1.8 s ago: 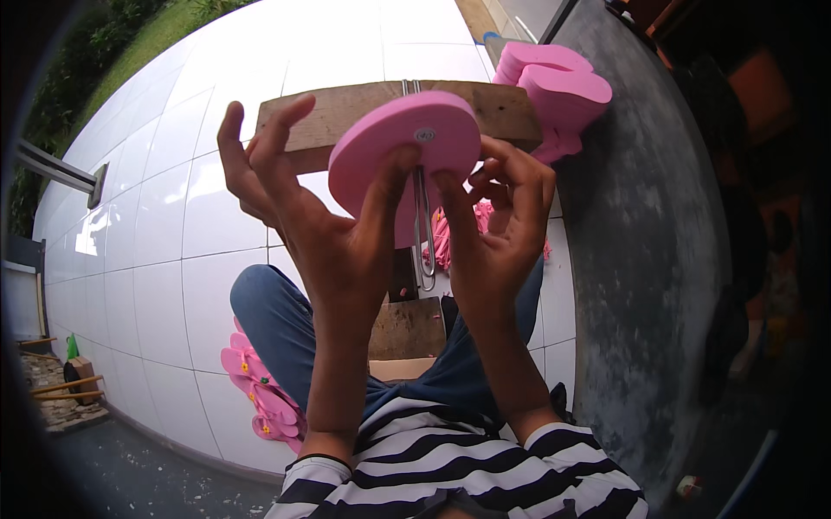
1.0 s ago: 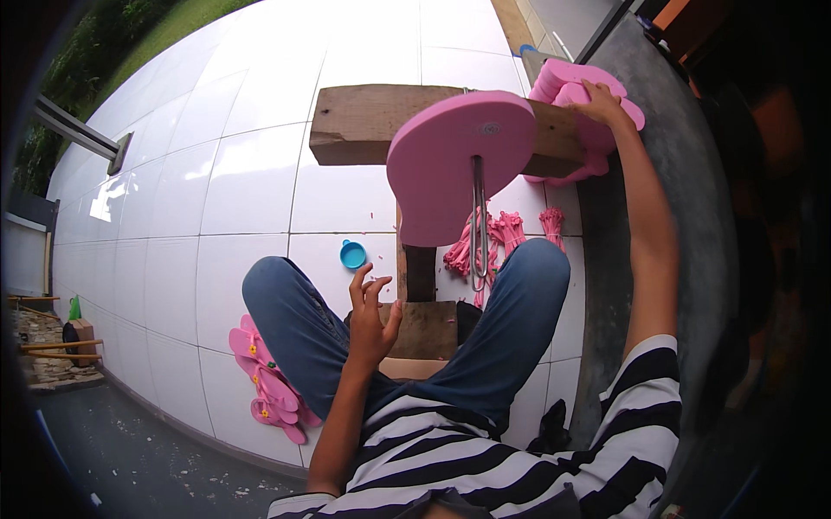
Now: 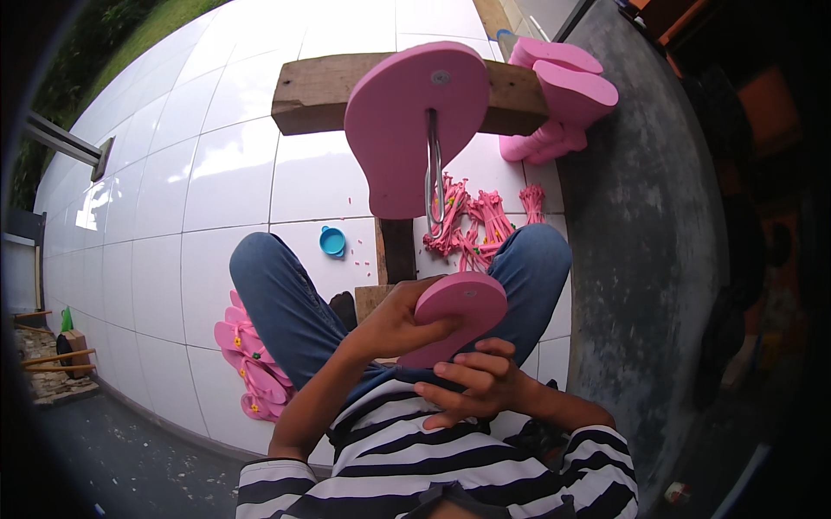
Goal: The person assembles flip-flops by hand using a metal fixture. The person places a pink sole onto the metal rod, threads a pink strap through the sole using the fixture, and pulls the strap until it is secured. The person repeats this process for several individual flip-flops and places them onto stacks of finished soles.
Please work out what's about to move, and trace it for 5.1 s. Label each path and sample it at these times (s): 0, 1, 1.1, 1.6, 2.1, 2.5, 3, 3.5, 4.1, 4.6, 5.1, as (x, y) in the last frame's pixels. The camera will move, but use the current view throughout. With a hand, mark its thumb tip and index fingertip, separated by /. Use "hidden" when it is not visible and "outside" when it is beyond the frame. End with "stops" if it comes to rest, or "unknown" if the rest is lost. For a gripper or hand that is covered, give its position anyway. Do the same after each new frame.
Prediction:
pink flip-flop sole: (452, 318) (441, 191) (441, 159) (442, 118) (433, 128) stops
small blue cup: (332, 241) (332, 241) (332, 241) (332, 241) (332, 241) (332, 241) (332, 241) (342, 235) (389, 260) (375, 262) (336, 235)
left hand: (462, 332)/(468, 299) (427, 265)/(378, 231) (427, 234)/(372, 196) (404, 135)/(338, 100) (401, 162)/(339, 117) (402, 205)/(367, 166) (353, 248)/(322, 252) (353, 246)/(325, 232) (399, 280)/(371, 240) (391, 277)/(356, 240) (349, 242)/(316, 228)
right hand: (426, 423)/(422, 390) (444, 268)/(476, 216) (448, 251)/(491, 191) (452, 149)/(527, 118) (449, 194)/(478, 173) (418, 216)/(435, 174) (405, 269)/(412, 261) (401, 274)/(405, 257) (405, 286)/(391, 256) (399, 283)/(387, 249) (518, 311)/(472, 241)

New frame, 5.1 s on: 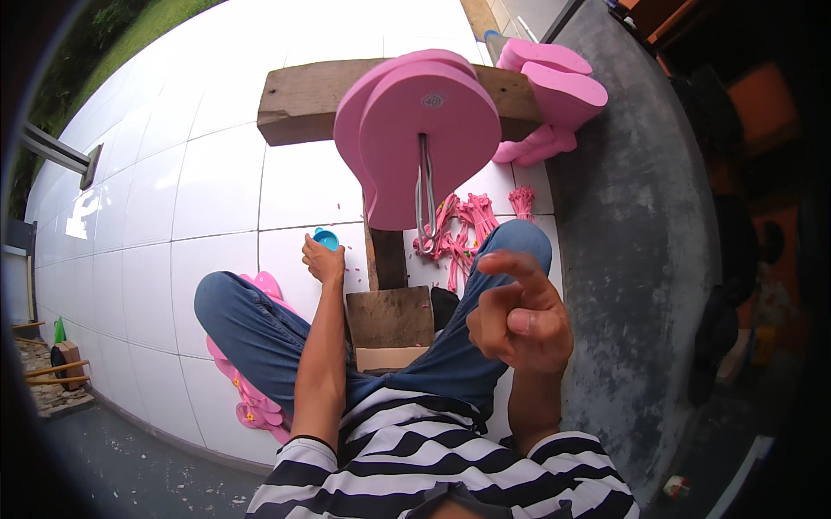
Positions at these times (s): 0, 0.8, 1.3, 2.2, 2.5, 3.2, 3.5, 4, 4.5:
pink strap with green flower: hidden hidden hidden hidden hidden (468, 285) (490, 320) (586, 347) (473, 245)
pink strap with yellow flower: hidden hidden hidden hidden hidden (472, 264) (467, 276) (329, 305) (417, 318)
left hand: (339, 248)/(306, 234) (330, 222)/(296, 212) (268, 241)/(242, 211) (292, 233)/(272, 206) (292, 235)/(274, 209) (394, 272)/(402, 254) (455, 294)/(459, 265) (334, 308)/(334, 306) (405, 305)/(411, 287)
right hand: (515, 320)/(467, 251) (462, 242)/(431, 191) (463, 265)/(440, 204) (410, 222)/(416, 192) (409, 239)/(415, 226) (473, 246)/(474, 253) (476, 284)/(464, 298) (554, 359)/(545, 352) (461, 258)/(463, 239)

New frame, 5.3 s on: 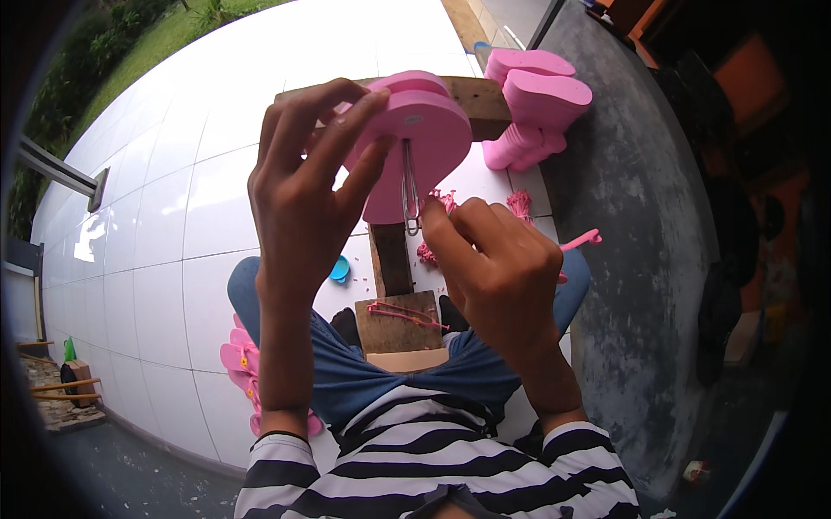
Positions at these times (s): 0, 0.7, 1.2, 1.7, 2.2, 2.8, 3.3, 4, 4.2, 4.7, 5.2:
pink flip-flop sole: (409, 153) (417, 179) (421, 200) (422, 331) (397, 285) (439, 285) (436, 243) (421, 151) stops
pink strap with green flower: (566, 247) (502, 234) (479, 316) (457, 382) (399, 348) hidden hidden (431, 248) (427, 261) (431, 239) (434, 273)
left hand: (384, 142)/(386, 91) (416, 177)/(402, 135) (414, 200)/(404, 169) (426, 333)/(403, 305) (365, 323)/(311, 312) (411, 285)/(394, 268) (400, 233)/(386, 213) (414, 274)/(411, 260) (413, 308)/(412, 295) (356, 290)/(360, 285) (421, 284)/(402, 268)
right hand: (438, 234)/(437, 221) (440, 212)/(469, 170) (424, 203)/(427, 175) (455, 339)/(497, 307) (460, 283)/(397, 272) (426, 281)/(441, 255) (420, 249)/(455, 200) (422, 267)/(438, 254) (428, 295)/(425, 285) (494, 284)/(490, 272) (436, 298)/(423, 273)

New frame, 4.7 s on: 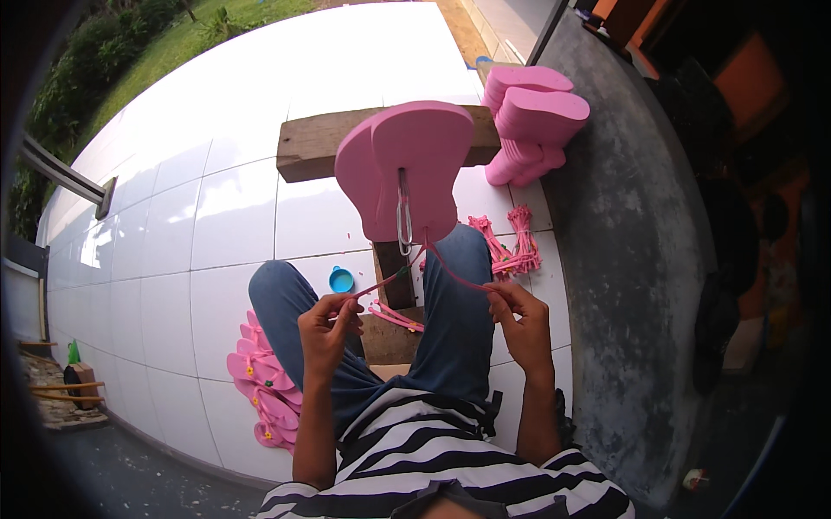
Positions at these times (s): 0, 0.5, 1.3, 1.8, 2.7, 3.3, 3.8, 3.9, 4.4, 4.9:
pink flip-flop sole: (418, 171) (418, 171) (413, 167) (413, 175) (421, 239) (409, 312) (391, 318) (395, 309) (420, 324) (387, 311)
pink strap with green flower: (428, 256) (428, 288) (421, 292) (454, 296) (428, 358) (442, 409) (413, 354) (417, 344) (446, 369) (469, 342)
left hand: (357, 304)/(361, 299) (416, 299)/(398, 284) (389, 155)/(379, 115) (397, 174)/(386, 145) (419, 231)/(432, 204) (393, 284)/(407, 271) (382, 277)/(375, 268) (393, 283)/(386, 273) (402, 312)/(410, 313) (386, 281)/(385, 251)
right hand: (488, 298)/(485, 287) (429, 312)/(417, 289) (408, 263)/(413, 247) (407, 244)/(408, 222) (407, 236)/(408, 197) (406, 335)/(432, 317) (399, 351)/(405, 344) (401, 337)/(401, 339) (426, 323)/(417, 326) (398, 352)/(403, 348)

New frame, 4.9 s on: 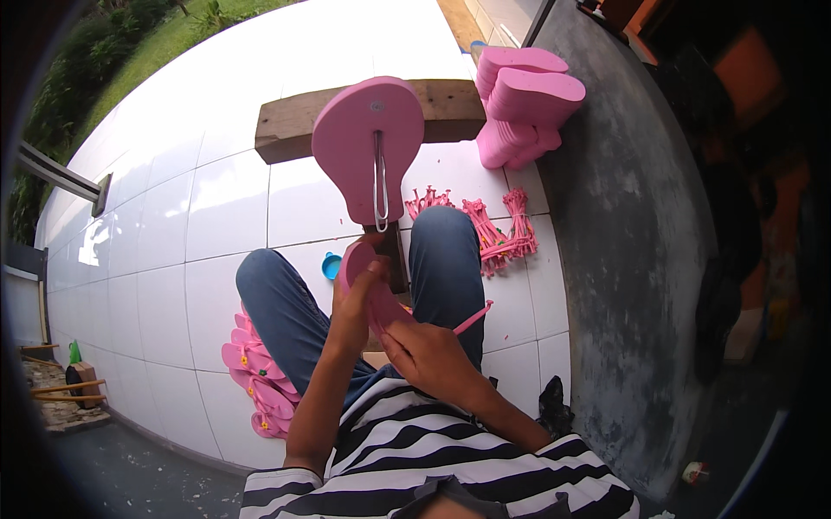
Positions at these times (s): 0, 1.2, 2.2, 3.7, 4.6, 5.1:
pink flip-flop sole: (377, 296) (366, 204) (356, 156) (363, 163) (379, 312) (371, 324)
pink strap with green flower: (461, 327) (370, 307) (424, 272) (363, 245) (386, 395) (400, 368)
left hand: (373, 264)/(373, 233) (386, 198)/(325, 151) (427, 288)/(425, 278) (334, 135)/(328, 123) (379, 331)/(355, 306) (352, 287)/(337, 270)
right hand: (387, 338)/(393, 333) (399, 226)/(410, 210) (455, 252)/(451, 242) (406, 204)/(386, 201) (405, 351)/(403, 309) (406, 332)/(400, 303)

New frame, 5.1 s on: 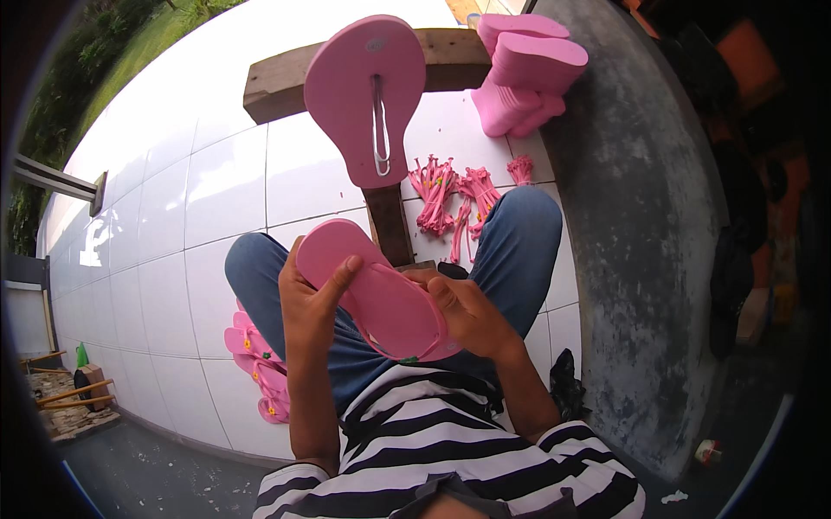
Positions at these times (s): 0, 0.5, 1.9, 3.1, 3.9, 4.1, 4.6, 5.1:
pink flip-flop sole: (366, 99) (366, 99) (366, 99) (380, 127) (394, 179) (387, 163) (418, 293) (378, 254)
pink flip-flop sole: (377, 296) (552, 234) (543, 279) stops
pink strap with green flower: (409, 340) (576, 282) (543, 295) stops
pink strap with yellow flower: (401, 271) (401, 271) (437, 217) hidden hidden hidden (450, 356) (413, 311)
left hand: (354, 254)/(338, 237) (397, 254)/(397, 249) (371, 226)/(357, 197) (391, 128)/(377, 101) (413, 193)/(398, 145) (400, 164)/(393, 133) (436, 295)/(413, 260) (377, 243)/(353, 216)
right hand: (414, 301)/(406, 271) (575, 278)/(568, 268) (428, 189)/(423, 166) (429, 109)/(397, 88) (423, 157)/(407, 98) (412, 151)/(366, 106) (450, 301)/(445, 231) (399, 292)/(387, 287)

